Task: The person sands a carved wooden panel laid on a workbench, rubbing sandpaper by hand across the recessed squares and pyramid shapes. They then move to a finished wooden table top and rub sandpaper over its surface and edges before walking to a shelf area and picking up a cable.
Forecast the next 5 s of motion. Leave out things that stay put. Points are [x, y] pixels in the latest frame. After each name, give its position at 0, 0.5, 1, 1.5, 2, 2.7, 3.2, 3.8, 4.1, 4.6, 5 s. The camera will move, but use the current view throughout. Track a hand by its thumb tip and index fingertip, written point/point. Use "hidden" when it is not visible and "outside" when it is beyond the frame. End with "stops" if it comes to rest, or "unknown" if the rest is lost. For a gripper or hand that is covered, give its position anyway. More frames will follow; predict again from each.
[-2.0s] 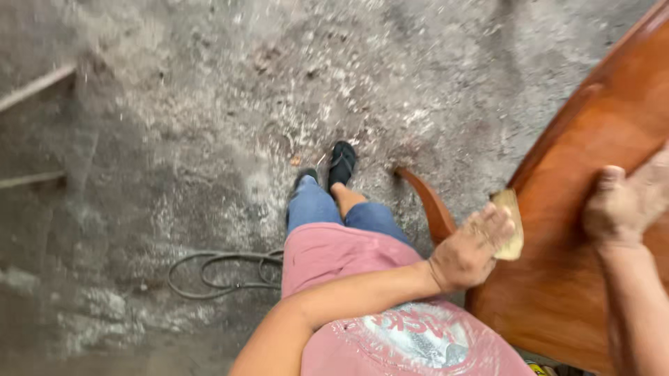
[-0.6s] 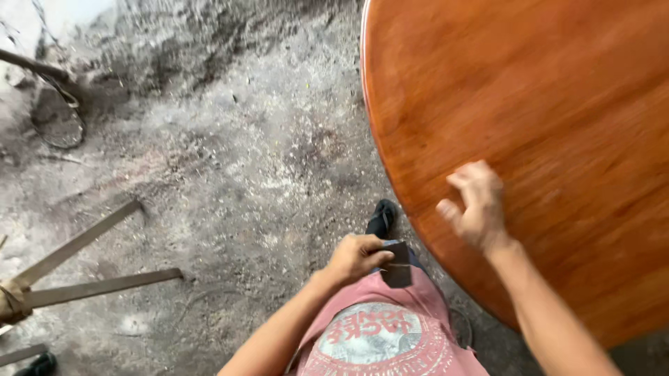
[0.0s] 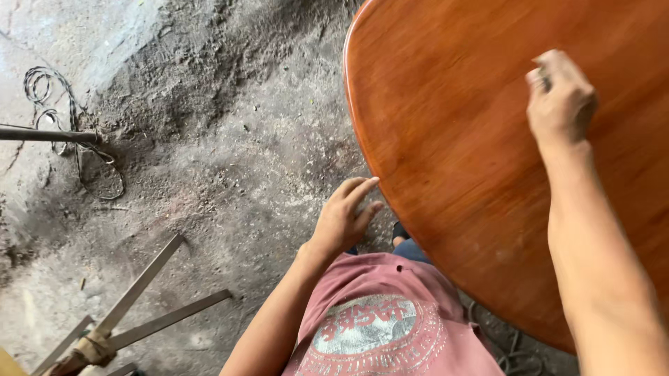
sandpaper piece, dark grey with yellow backing: [545, 76] [580, 65] outside outside outside hidden hidden hidden [447, 207] [443, 143] [439, 88]
left hand: [377, 207]/[373, 180] [327, 106]/[323, 93] [370, 21]/[363, 21] [370, 29]/[361, 27] [367, 28]/[351, 18] [382, 20]/[364, 23] [385, 7]/[360, 23] [404, 12]/outside [404, 21]/outside [385, 36]/outside [397, 37]/outside
right hand: [506, 84]/[510, 89] [523, 77]/[552, 51] [567, 9]/outside outside outside [522, 68]/[553, 75] [512, 265]/[554, 279] [563, 318]/[603, 353] [401, 208]/[446, 195] [453, 159]/[514, 150] [614, 51]/outside

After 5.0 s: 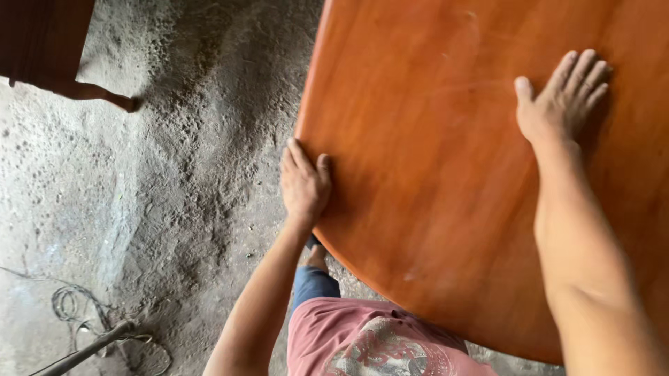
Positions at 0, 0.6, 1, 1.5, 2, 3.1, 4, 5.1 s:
sandpaper piece, dark grey with yellow backing: [381, 179] [334, 116] [358, 31] outside outside outside outside outside
left hand: [324, 157]/[288, 140] [260, 203]/[264, 193] [220, 129]/[227, 124] [225, 5]/[232, 2] outside outside outside outside
right hand: [505, 84]/[550, 53] [302, 148]/[317, 118] [349, 44]/[359, 15] outside outside outside outside outside

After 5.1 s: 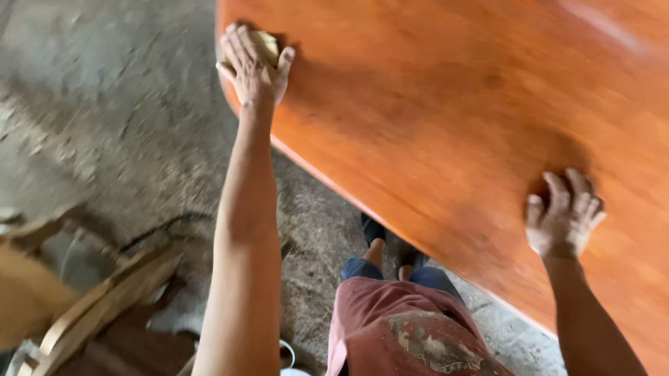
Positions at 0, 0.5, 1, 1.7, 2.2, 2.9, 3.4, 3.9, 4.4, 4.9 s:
sandpaper piece, dark grey with yellow backing: [258, 50] [502, 204] hidden hidden hidden hidden hidden hidden hidden hidden
left hand: [293, 56]/[247, 26] [505, 251]/[513, 192] [397, 116]/[381, 89] [395, 123]/[382, 96] [395, 130]/[381, 101] [398, 126]/[383, 98] [385, 121]/[372, 92] [403, 115]/[394, 90] [629, 249]/[644, 231] outside
right hand: [536, 197]/[550, 180] [545, 184]/[557, 163] [623, 290]/[661, 291] [639, 217]/outside [398, 63]/[434, 5] [435, 108]/[462, 72] outside [644, 348]/outside [576, 327]/[625, 310] outside

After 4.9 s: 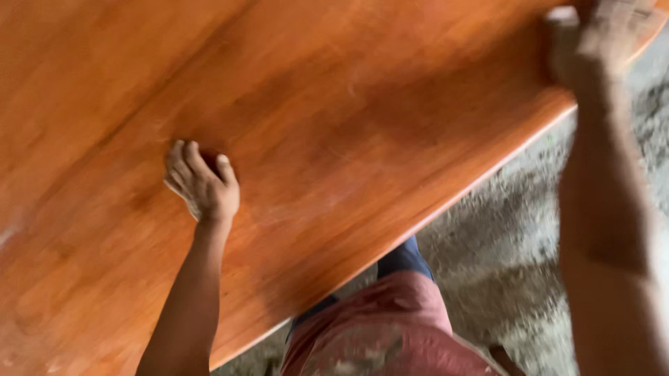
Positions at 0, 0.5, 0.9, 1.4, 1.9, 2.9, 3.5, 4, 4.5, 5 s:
left hand: [224, 160]/[194, 145] [223, 156]/[190, 140] [225, 157]/[196, 142] [230, 154]/[198, 142] [225, 150]/[192, 137] outside outside outside outside outside
right hand: [538, 30]/outside [472, 81]/[492, 34] [279, 205]/[271, 159] [362, 61]/[399, 5] [542, 37]/outside outside outside outside outside outside

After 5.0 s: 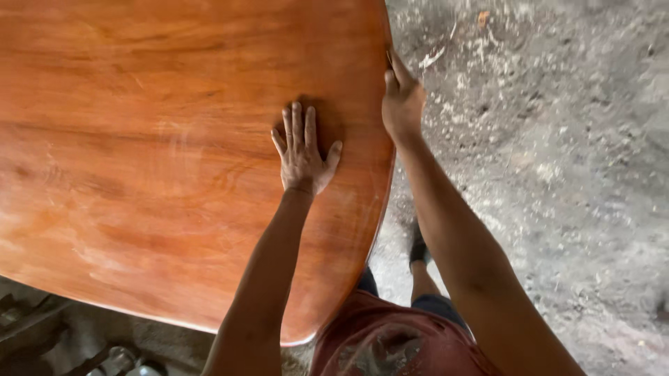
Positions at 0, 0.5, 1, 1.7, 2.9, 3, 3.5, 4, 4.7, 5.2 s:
sandpaper piece, dark grey with yellow backing: [390, 61] [410, 84] [493, 52] outside outside outside outside outside outside outside
left hand: [339, 143]/[306, 107] [342, 139]/[311, 103] [324, 132]/[298, 109] outside outside outside outside outside outside outside
right hand: [397, 84]/[394, 65] [418, 70]/[410, 70] [498, 33]/[496, 37] outside outside outside outside outside outside outside

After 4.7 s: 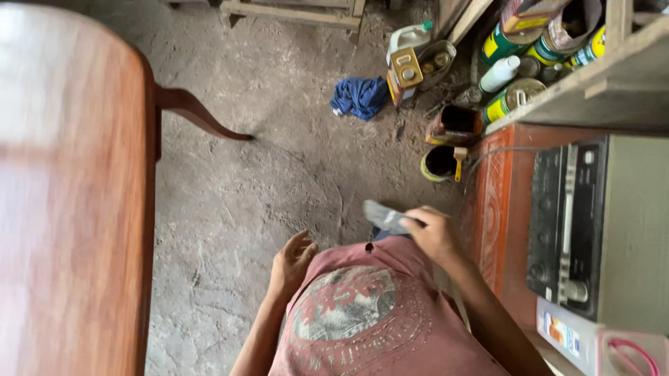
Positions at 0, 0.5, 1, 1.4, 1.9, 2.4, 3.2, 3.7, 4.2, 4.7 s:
sandpaper piece, dark grey with yellow backing: [388, 217] [294, 120] [254, 21] outside outside outside hidden hidden hidden hidden
left hand: [317, 248]/[307, 230] [291, 145]/[293, 146] [244, 47]/[244, 50] outside outside outside [329, 132]/[331, 129] [324, 168]/[324, 164] [327, 179]/[326, 176] [332, 184]/[329, 182]
right hand: [404, 221]/[407, 216] [314, 122]/[319, 119] [275, 25]/[279, 22] outside outside [297, 62]/[302, 68] [436, 125]/[445, 136] [459, 132]/[462, 134] [458, 136]/[460, 137] [455, 139]/[457, 137]

